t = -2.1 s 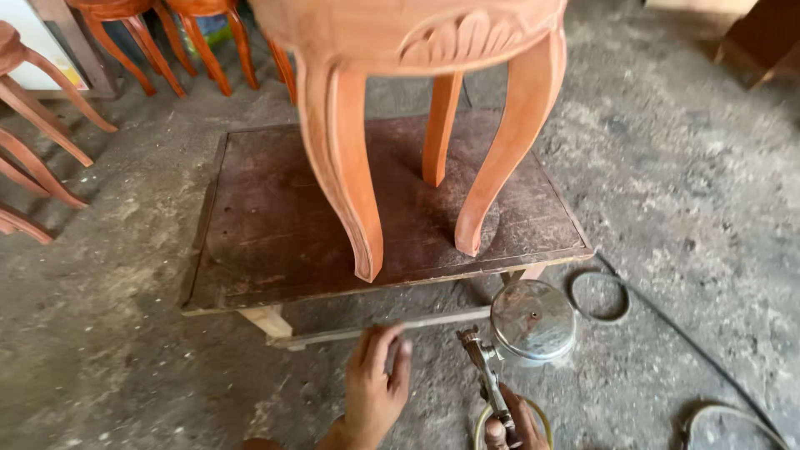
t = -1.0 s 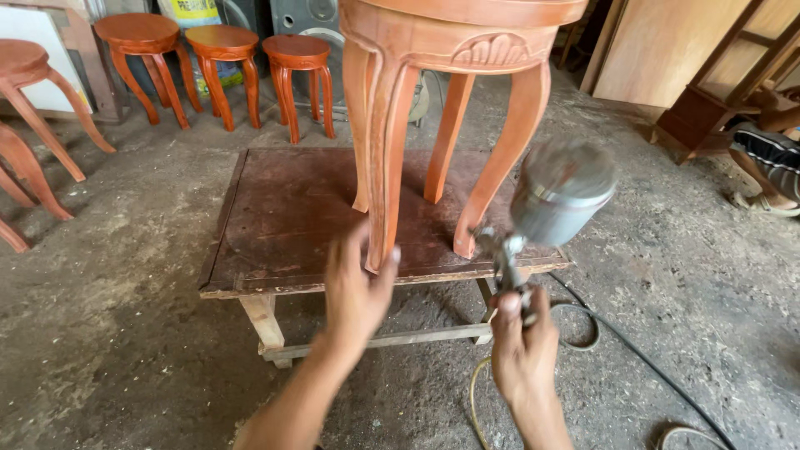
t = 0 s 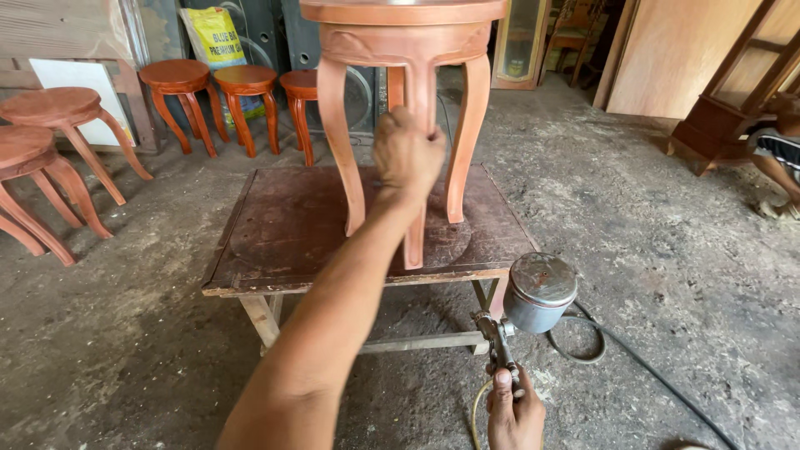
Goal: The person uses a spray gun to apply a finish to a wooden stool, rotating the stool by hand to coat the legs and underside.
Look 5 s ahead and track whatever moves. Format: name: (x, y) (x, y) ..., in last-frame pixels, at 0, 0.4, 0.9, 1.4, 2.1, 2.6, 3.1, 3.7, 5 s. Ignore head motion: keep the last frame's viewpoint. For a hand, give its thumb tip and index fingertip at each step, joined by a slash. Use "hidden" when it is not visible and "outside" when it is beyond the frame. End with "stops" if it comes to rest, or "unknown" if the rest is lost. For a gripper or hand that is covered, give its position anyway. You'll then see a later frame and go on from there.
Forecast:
carved round wooden stool: (405, 100) (427, 104) (433, 100) (427, 111) (428, 108) (430, 108) (434, 106) (432, 97) (435, 105)
metal spray gun with cup: (520, 323) (523, 321) (524, 324) (502, 311) (457, 229) (460, 230) (447, 222) (475, 126) (480, 118)
left hand: (431, 128)/(404, 120) (494, 141)/(458, 127) (373, 132)/(348, 107) (397, 152)/(368, 137) (405, 230)/(384, 219) (410, 223)/(390, 219) stops
right hand: (502, 368)/(495, 367) (504, 371)/(494, 369) (505, 373)/(504, 371) (482, 359)/(481, 354) (440, 272)/(456, 270) (440, 267)/(454, 276) (430, 258)/(448, 269) (447, 180)/(464, 192) (453, 173)/(468, 191)

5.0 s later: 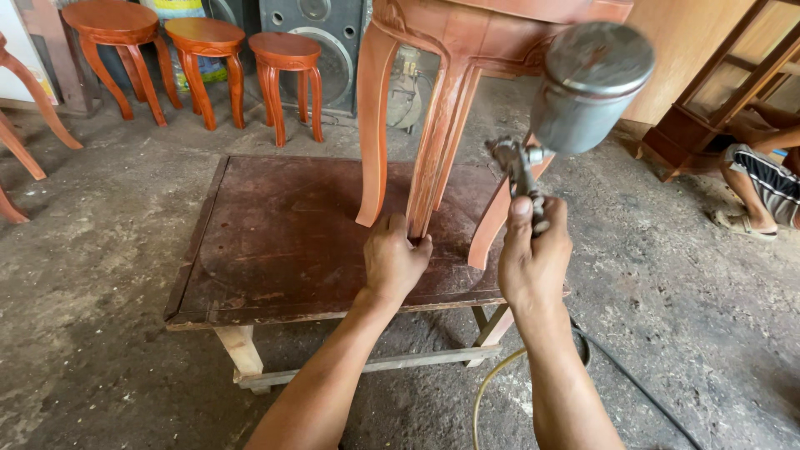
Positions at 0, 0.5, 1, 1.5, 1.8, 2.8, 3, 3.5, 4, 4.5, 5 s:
carved round wooden stool: (458, 98) (460, 94) (460, 97) (463, 97) (460, 96) (462, 98) (455, 99) (444, 85) (467, 100) (464, 98) (457, 107)
metal spray gun with cup: (556, 131) (530, 181) (485, 238) (554, 156) (579, 135) (599, 125) (538, 164) (579, 126) (562, 282) (565, 321) (569, 338)
left hand: (425, 237)/(409, 233) (425, 236)/(407, 232) (425, 236)/(406, 229) (425, 238)/(407, 230) (424, 236)/(405, 232) (419, 236)/(401, 231) (410, 233)/(391, 231) (398, 224)/(376, 223) (432, 235)/(416, 231) (441, 238)/(413, 235) (362, 101)/(356, 88)
right hand: (518, 200)/(523, 218) (503, 243)/(514, 261) (473, 285)/(489, 295) (523, 219)/(528, 239) (535, 206)/(537, 222) (541, 211)/(534, 221) (522, 245)/(502, 248) (544, 207)/(515, 212) (542, 342)/(520, 332) (548, 376)/(526, 365) (552, 402)/(532, 381)

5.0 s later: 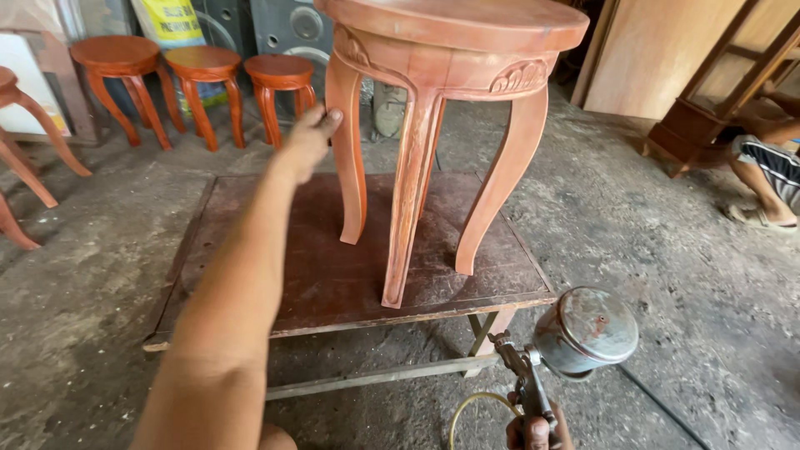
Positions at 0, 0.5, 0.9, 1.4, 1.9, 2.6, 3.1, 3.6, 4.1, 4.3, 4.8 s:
carved round wooden stool: (435, 119) (416, 112) (418, 120) (416, 135) stops
metal spray gun with cup: (558, 350) (529, 341) (532, 341) (491, 284) (464, 268) (497, 226) (526, 170) (483, 239) (550, 146) (514, 198) (472, 265)
left hand: (338, 118)/(334, 104) (322, 149)/(307, 130) (361, 198)/(331, 176) (390, 253)/(366, 249) (412, 262)/(384, 257) stops
right hand: (540, 418)/(523, 395) (513, 398)/(503, 385) (511, 398)/(499, 387) (466, 348)/(479, 332) (445, 318)/(461, 319) (469, 286)/(478, 296) (488, 252)/(497, 262) (462, 295)/(477, 307) (503, 234)/(515, 246) (483, 263)/(495, 276) (458, 313)/(473, 322)

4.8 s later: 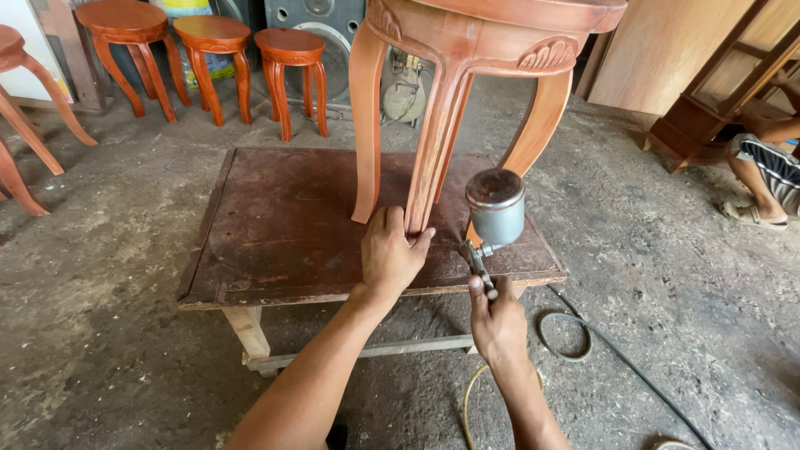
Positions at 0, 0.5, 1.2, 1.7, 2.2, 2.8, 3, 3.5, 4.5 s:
carved round wooden stool: (455, 94) (449, 94) (429, 110) stops
metal spray gun with cup: (488, 235) (538, 311) (427, 324) (466, 321) (431, 285) (571, 180) (496, 245) (468, 261) (454, 290)
left hand: (432, 232)/(404, 225) (398, 217)/(377, 212) (330, 199)/(309, 183) (388, 234)/(376, 216) (328, 248)/(313, 234) (334, 244)/(318, 225) (334, 242)/(319, 222) (340, 241)/(322, 220) (342, 238)/(322, 213)
right hand: (474, 279)/(486, 289) (516, 363)/(515, 354) (435, 402)/(433, 389) (455, 391)/(466, 361) (446, 360)/(459, 340) (562, 334)/(525, 294) (504, 352)/(497, 331) (483, 350)/(490, 337) (474, 361)/(482, 352)

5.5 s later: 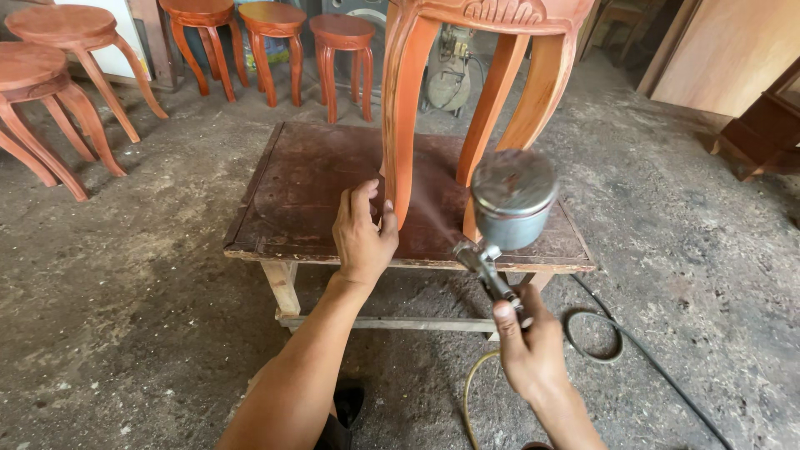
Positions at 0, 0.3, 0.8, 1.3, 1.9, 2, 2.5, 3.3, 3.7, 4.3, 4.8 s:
metal spray gun with cup: (500, 233) (484, 253) (619, 133) (515, 286) (681, 194) (629, 166) (723, 186) (655, 124) (798, 215) (594, 107) (789, 170)
left hand: (386, 204)/(375, 182) (382, 198)/(370, 180) (384, 200)/(374, 182) (387, 203)/(379, 184) (410, 216)/(405, 199) (411, 214)/(405, 197) (417, 213)/(411, 198) (418, 212)/(412, 196) stops
right hand: (496, 306)/(503, 306) (484, 314)/(494, 316) (571, 260)/(542, 248) (503, 350)/(492, 350) (629, 293)/(580, 252) (591, 290)/(532, 258) (675, 296)/(613, 265) (610, 263)/(556, 243) (766, 303)/(683, 261) (550, 259)/(514, 241) (725, 268)/(660, 241)

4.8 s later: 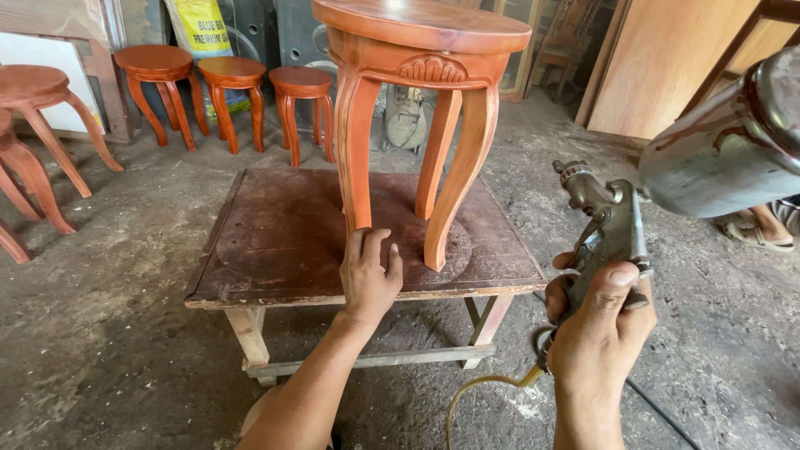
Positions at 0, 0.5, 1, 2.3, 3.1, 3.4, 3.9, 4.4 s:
metal spray gun with cup: (662, 194) (627, 217) (518, 306) (462, 352) (427, 315) (453, 285) (450, 294) (460, 262)
left hand: (393, 247)/(386, 233) (395, 249)/(390, 234) (399, 251)/(396, 237) (310, 288)/(304, 271) (328, 256)/(317, 232) stops
right hand: (628, 272)/(587, 256) (590, 314)/(569, 303) (497, 372)/(507, 373) (446, 416)/(457, 389) (385, 362)/(416, 377) (393, 346)/(427, 366) (398, 358)/(431, 374) (400, 333)/(436, 355)

